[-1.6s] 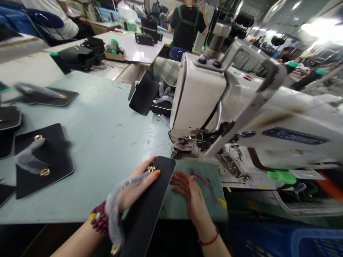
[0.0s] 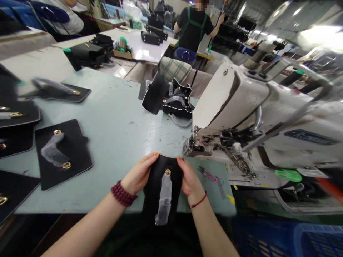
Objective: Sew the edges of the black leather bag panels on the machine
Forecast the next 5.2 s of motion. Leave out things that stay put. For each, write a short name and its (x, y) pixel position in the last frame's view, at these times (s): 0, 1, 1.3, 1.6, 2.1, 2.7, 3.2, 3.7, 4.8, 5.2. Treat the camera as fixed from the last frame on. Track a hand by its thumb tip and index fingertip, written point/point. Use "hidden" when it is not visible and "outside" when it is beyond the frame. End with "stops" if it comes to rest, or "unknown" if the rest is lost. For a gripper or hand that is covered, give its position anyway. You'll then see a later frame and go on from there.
black leather panel with wrapped handle: (162, 191) (154, 194) (147, 155) (157, 125) (163, 125) stops
black leather panel with wrapped handle: (63, 153) (63, 153) (68, 153) (71, 153) (133, 173) (153, 174) (162, 151) (166, 145) (170, 139) (169, 139)
right hand: (175, 157)/(172, 160) (168, 172)/(169, 175) (165, 139)/(167, 145) (166, 133)/(168, 136) (155, 191)/(156, 177) (187, 179)/(180, 173) (181, 176)/(176, 175) (190, 158)/(182, 171) (190, 152)/(183, 165) (191, 153)/(184, 165)

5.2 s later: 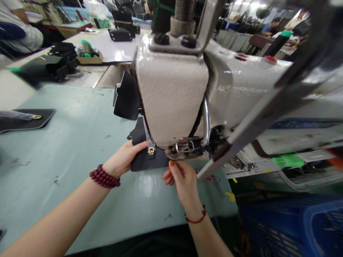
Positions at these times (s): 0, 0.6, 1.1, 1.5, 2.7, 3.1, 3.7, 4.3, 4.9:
black leather panel with wrapped handle: (146, 148) (146, 146) (143, 145) (143, 142) (139, 155) (139, 158) (140, 164) (144, 166) (136, 175)
left hand: (153, 143)/(154, 140) (166, 161)/(163, 168) (166, 157)/(159, 167) (166, 154)/(159, 164) (165, 152)/(162, 183) unknown
right hand: (171, 160)/(166, 175) (170, 160)/(168, 172) (171, 156)/(167, 170) (168, 164)/(164, 174) (168, 174)/(165, 187) (176, 172)/(179, 189) (176, 166)/(174, 179) (165, 163)/(169, 175) (170, 161)/(172, 173)

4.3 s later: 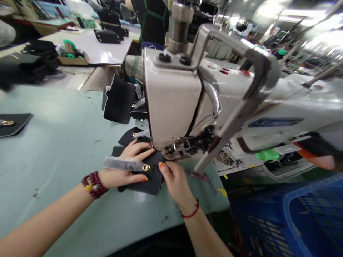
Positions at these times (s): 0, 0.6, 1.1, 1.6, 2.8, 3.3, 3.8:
black leather panel with wrapped handle: (135, 136) (135, 136) (135, 136) (146, 140) (130, 91) stops
black leather panel with wrapped handle: (138, 170) (130, 180) (138, 179) (140, 177) (140, 177) (136, 176) (122, 180)
pink thread snips: (198, 176) (198, 176) (198, 176) (205, 174) (202, 189) (197, 180) (197, 180)
left hand: (146, 176)/(153, 151) (150, 174)/(156, 156) (142, 202)/(147, 175) (151, 137)/(149, 133) (133, 140)/(142, 139) (153, 172)/(153, 151) (151, 172)/(154, 156)
right hand: (160, 165)/(165, 177) (165, 162)/(167, 175) (179, 170)/(177, 178) (206, 178)/(202, 177) (196, 186)/(195, 186) (164, 173)/(161, 177) (167, 170)/(165, 185)

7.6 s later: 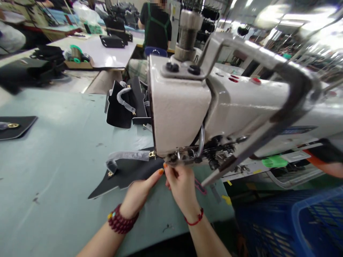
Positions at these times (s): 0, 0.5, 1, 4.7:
black leather panel with wrapped handle: (130, 173) (131, 177) (129, 173) (161, 222)
right hand: (166, 164)/(168, 181) (168, 171)/(166, 179) (167, 168)/(164, 176) (168, 197)/(175, 213)

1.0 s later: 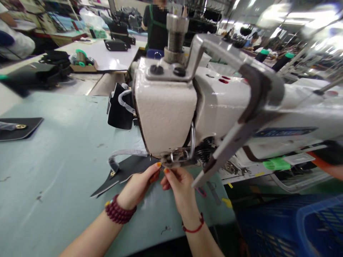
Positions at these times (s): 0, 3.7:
black leather panel with wrapped handle: (128, 173) (159, 223)
left hand: (160, 164)/(158, 175) (157, 184)/(159, 178)
right hand: (165, 168)/(163, 177) (166, 198)/(173, 215)

